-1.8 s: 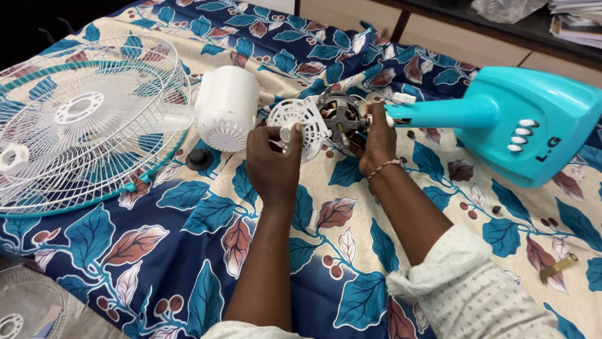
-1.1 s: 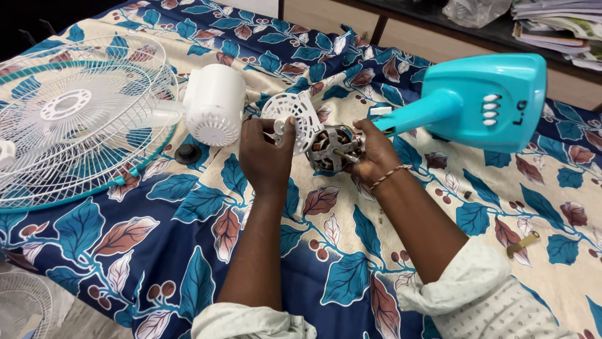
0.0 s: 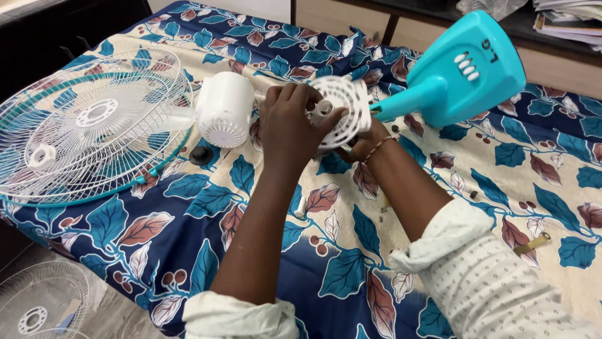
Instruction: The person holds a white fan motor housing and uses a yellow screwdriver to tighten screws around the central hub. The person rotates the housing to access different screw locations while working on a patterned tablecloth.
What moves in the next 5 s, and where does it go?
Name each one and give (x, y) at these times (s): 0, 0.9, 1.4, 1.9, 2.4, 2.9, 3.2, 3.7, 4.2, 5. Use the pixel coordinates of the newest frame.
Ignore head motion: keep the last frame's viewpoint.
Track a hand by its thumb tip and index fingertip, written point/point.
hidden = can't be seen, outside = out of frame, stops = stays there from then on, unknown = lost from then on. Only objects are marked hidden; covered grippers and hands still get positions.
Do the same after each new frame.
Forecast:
white perforated round motor cover: (339, 112) (338, 110) (324, 118) (322, 120) (321, 120) (327, 126) stops
teal fan base with attached motor: (450, 82) (443, 79) (442, 79) (438, 76) (440, 76) (444, 77) (443, 78) (439, 78) stops
left hand: (340, 115)/(315, 104) (342, 117)/(325, 95) (335, 138)/(278, 93) (331, 146)/(307, 118) (326, 146)/(309, 119) (327, 147)/(307, 111) (328, 148)/(306, 110) (329, 142)/(290, 105) (332, 148)/(312, 107) (331, 150)/(319, 117)
right hand: (337, 103)/(324, 111) (350, 101)/(342, 112) (348, 94)/(335, 108) (356, 103)/(345, 114) (315, 148)/(332, 100) (331, 139)/(337, 120) (331, 140)/(335, 120) (328, 140)/(336, 122) (327, 141)/(332, 120) (323, 142)/(330, 120)

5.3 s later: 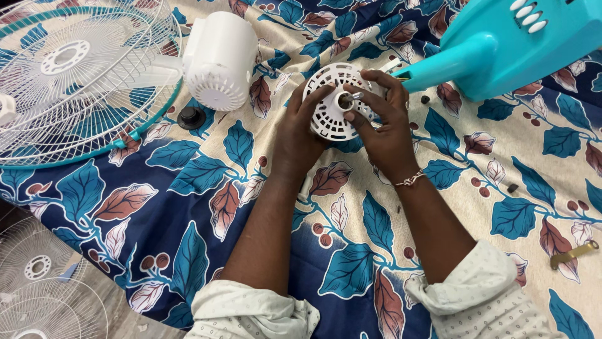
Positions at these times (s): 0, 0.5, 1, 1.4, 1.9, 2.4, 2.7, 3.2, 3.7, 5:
right hand: (342, 119)/(345, 92) (338, 154)/(378, 67) (334, 152)/(371, 70) (333, 154)/(372, 67) (335, 151)/(373, 67) (337, 151)/(372, 67) (335, 151)/(373, 68) (333, 150)/(376, 69) (334, 150)/(378, 67) (336, 151)/(373, 69)

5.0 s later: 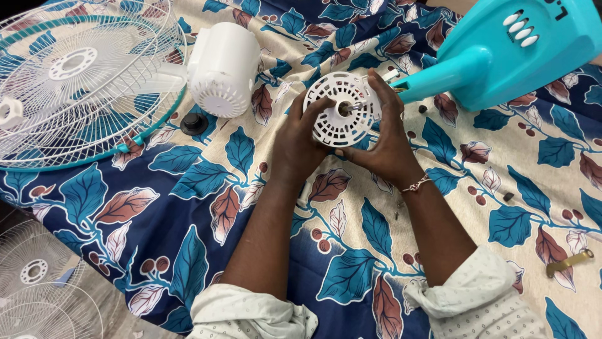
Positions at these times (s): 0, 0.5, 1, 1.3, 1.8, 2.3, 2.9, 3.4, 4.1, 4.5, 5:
white perforated round motor cover: (342, 109) (342, 109) (342, 109) (342, 109) (340, 109) (340, 111) (337, 111) (335, 110) (333, 109) (331, 106) (331, 103)
teal fan base with attached motor: (493, 55) (492, 55) (492, 55) (491, 57) (486, 61) (491, 76) (492, 66) (489, 64) (488, 66) (487, 67) (493, 65)
right hand: (336, 157)/(372, 79) (334, 157)/(374, 78) (336, 158)/(372, 79) (336, 157)/(372, 79) (377, 135)/(377, 74) (399, 189)/(389, 185) (371, 138)/(380, 124) (346, 133)/(368, 105) (343, 124)/(369, 93) (341, 124)/(367, 93) (339, 116)/(357, 88)

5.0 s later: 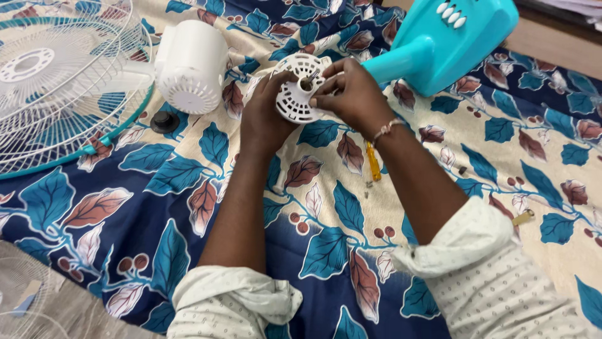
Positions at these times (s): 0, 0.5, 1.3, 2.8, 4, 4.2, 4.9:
yellow screwdriver: (373, 160) (373, 160) (373, 160) (372, 157) (320, 37) (315, 42) (301, 51)
left hand: (312, 113)/(293, 76) (312, 113)/(290, 71) (313, 115)/(290, 68) (307, 112)/(286, 67) (303, 112)/(283, 65) stops
right hand: (310, 100)/(324, 74) (310, 93)/(322, 68) (311, 95)/(317, 72) (376, 160)/(362, 153) (310, 41)/outside (304, 45)/outside (289, 54)/(294, 18)

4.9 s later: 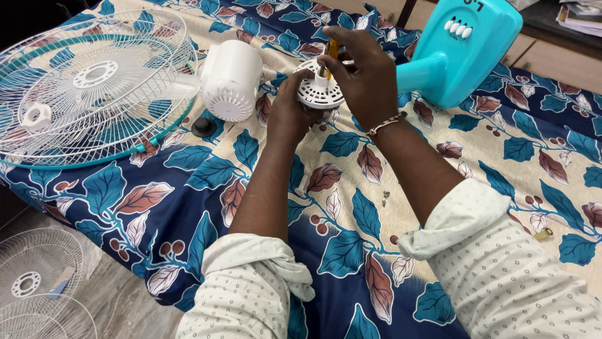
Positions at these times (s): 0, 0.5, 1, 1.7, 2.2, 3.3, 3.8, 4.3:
yellow screwdriver: (331, 55) (335, 48) (333, 49) (332, 47) (334, 48) (340, 47) (343, 48) (337, 50)
right hand: (319, 61)/(325, 31) (325, 49)/(328, 14) (317, 48)/(321, 19) (322, 49)/(324, 16) (325, 42)/(330, 16) (328, 52)/(330, 14) (335, 35)/(341, 9) (327, 44)/(331, 12)

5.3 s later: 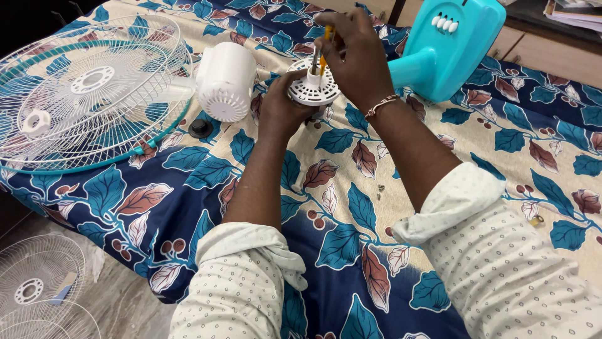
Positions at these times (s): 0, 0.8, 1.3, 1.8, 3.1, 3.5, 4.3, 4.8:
white perforated round motor cover: (313, 83) (315, 84) (315, 84) (313, 85) (315, 88) (315, 88) (317, 91) (325, 103)
yellow screwdriver: (325, 48) (323, 50) (330, 52) (322, 53) (326, 58) (322, 59) (335, 66) (386, 142)
left hand: (324, 106)/(304, 72) (324, 108)/(304, 73) (325, 110)/(304, 74) (323, 109)/(304, 73) (321, 113)/(304, 78) (323, 113)/(305, 77) (322, 115)/(306, 79) (323, 127)/(316, 93)
right hand: (317, 42)/(318, 18) (317, 39)/(312, 12) (315, 46)/(314, 23) (314, 41)/(312, 27) (321, 54)/(316, 31) (321, 46)/(311, 31) (336, 51)/(334, 44) (401, 137)/(398, 131)

